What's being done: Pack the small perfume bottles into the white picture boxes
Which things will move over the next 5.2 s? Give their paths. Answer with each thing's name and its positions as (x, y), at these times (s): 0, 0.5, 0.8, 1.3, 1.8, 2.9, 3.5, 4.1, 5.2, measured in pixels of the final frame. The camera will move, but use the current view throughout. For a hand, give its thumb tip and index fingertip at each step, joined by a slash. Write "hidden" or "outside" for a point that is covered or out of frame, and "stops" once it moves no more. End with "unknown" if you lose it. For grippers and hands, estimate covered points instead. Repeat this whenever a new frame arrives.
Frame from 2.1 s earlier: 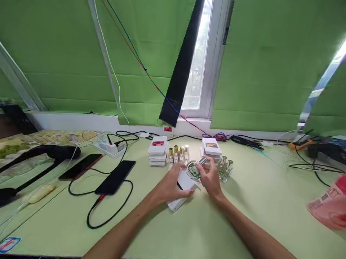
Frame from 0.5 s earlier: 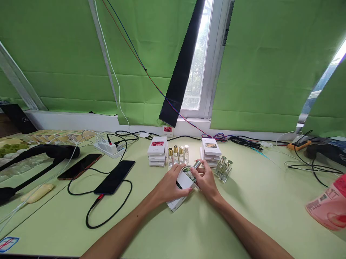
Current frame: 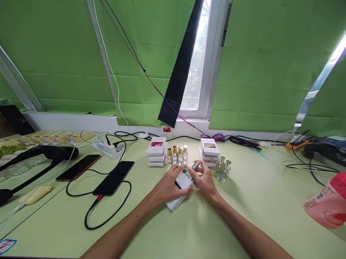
left hand: (189, 188)/(189, 167) (189, 188)/(189, 168) (190, 188)/(188, 169) (189, 188)/(187, 168) (190, 188)/(187, 170) (191, 188)/(188, 179) stops
right hand: (188, 168)/(193, 163) (189, 168)/(194, 165) (188, 168)/(194, 166) (192, 163)/(194, 169) (194, 163)/(194, 170) (187, 167)/(189, 174) (184, 171)/(186, 174) (184, 172)/(187, 176) (184, 172)/(184, 180)

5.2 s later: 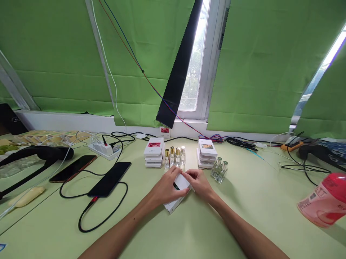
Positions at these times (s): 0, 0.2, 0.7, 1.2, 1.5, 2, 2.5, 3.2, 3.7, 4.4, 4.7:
white box with green picture: (178, 192) (178, 192) (178, 191) (178, 184) (180, 180) (181, 176) (181, 175) (183, 176) stops
left hand: (187, 188)/(185, 179) (186, 187)/(184, 179) (186, 185)/(183, 176) (186, 179)/(177, 168) (185, 178)/(175, 165) (184, 176)/(175, 163) (187, 177)/(173, 160) (190, 181)/(177, 163) (174, 169)/(176, 162) (176, 170)/(181, 167) (177, 171)/(180, 166)
right hand: (181, 173)/(182, 181) (182, 172)/(183, 183) (182, 171)/(182, 177) (187, 167)/(188, 163) (181, 173)/(185, 159) (183, 173)/(187, 160) (185, 169)/(192, 157) (193, 164)/(195, 162) (194, 164)/(195, 164) (200, 163)/(199, 166) (200, 164)/(197, 164)

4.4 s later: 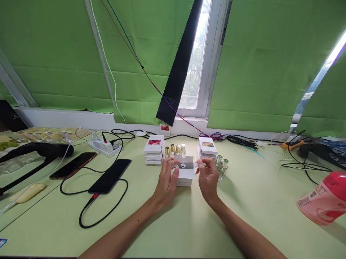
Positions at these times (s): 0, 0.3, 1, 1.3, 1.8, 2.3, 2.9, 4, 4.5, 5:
left hand: (176, 168)/(181, 164) (176, 168)/(180, 164) (183, 173)/(177, 160) (181, 171)/(175, 161) (181, 170)/(175, 160) (181, 171)/(174, 160) (181, 171)/(179, 164) (182, 172)/(182, 168) stops
right hand: (200, 161)/(199, 164) (200, 162)/(197, 161) (199, 161)/(197, 161) (198, 160)/(195, 157) (197, 161)/(192, 164) (197, 161)/(193, 164) (196, 161)/(192, 166) (192, 164)/(193, 163) (191, 164)/(193, 163) (192, 165)/(196, 158)

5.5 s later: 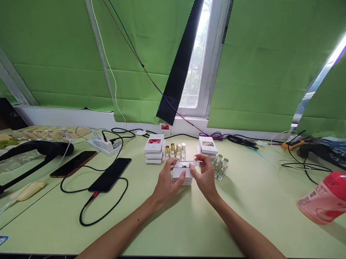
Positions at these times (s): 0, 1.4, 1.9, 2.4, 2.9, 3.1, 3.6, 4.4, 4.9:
left hand: (182, 171)/(180, 162) (190, 179)/(181, 166) (182, 168)/(182, 167) (182, 166)/(180, 165) (181, 164)/(177, 165) (181, 164)/(176, 165) (180, 164)/(172, 162) (181, 165)/(179, 163) (181, 165)/(179, 162)
right hand: (192, 164)/(195, 157) (197, 160)/(195, 159) (199, 158)/(194, 162) (195, 159)/(193, 158) (192, 161)/(189, 159) (192, 161)/(189, 159) (192, 161)/(189, 159) (192, 161)/(189, 163) (192, 161)/(188, 163)

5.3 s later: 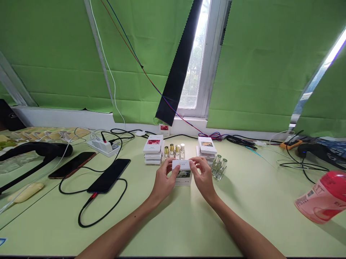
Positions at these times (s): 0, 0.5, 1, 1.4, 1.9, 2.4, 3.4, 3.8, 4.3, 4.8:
left hand: (180, 165)/(178, 162) (181, 165)/(178, 162) (180, 164)/(179, 162) (179, 165)/(181, 158) (180, 165)/(182, 160) (179, 165)/(182, 159) (185, 172)/(184, 162) (187, 177)/(187, 165) (191, 183)/(188, 169) (189, 183)/(188, 161)
right hand: (191, 161)/(188, 162) (191, 161)/(188, 164) (191, 161)/(189, 164) (191, 161)/(187, 161) (191, 161)/(186, 162) (190, 161)/(185, 164) (191, 160)/(186, 157) stops

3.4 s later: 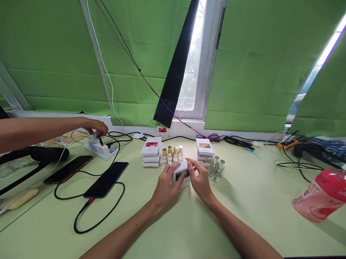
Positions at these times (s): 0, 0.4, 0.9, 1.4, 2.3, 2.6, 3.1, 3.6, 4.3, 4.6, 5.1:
white box with green picture: (182, 175) (183, 175) (185, 177) (186, 176) (188, 167) (190, 163) (190, 159) (191, 158) (188, 154) (186, 151) (182, 145)
left hand: (183, 174)/(182, 164) (185, 179)/(185, 167) (189, 185)/(187, 171) (187, 185)/(186, 163) (182, 183)/(183, 183) (182, 183)/(183, 184) (182, 183)/(183, 185) (182, 184)/(185, 188) (182, 184)/(184, 190) (182, 185)/(184, 191) (185, 186)/(186, 191)
right hand: (189, 162)/(184, 159) (192, 161)/(188, 157) (192, 161)/(186, 158) (189, 164)/(185, 158) (182, 169)/(188, 154) (184, 168)/(191, 151) (190, 167)/(189, 153) (193, 167)/(185, 159) (193, 163)/(187, 150) (193, 156)/(186, 150) (189, 154)/(183, 148)

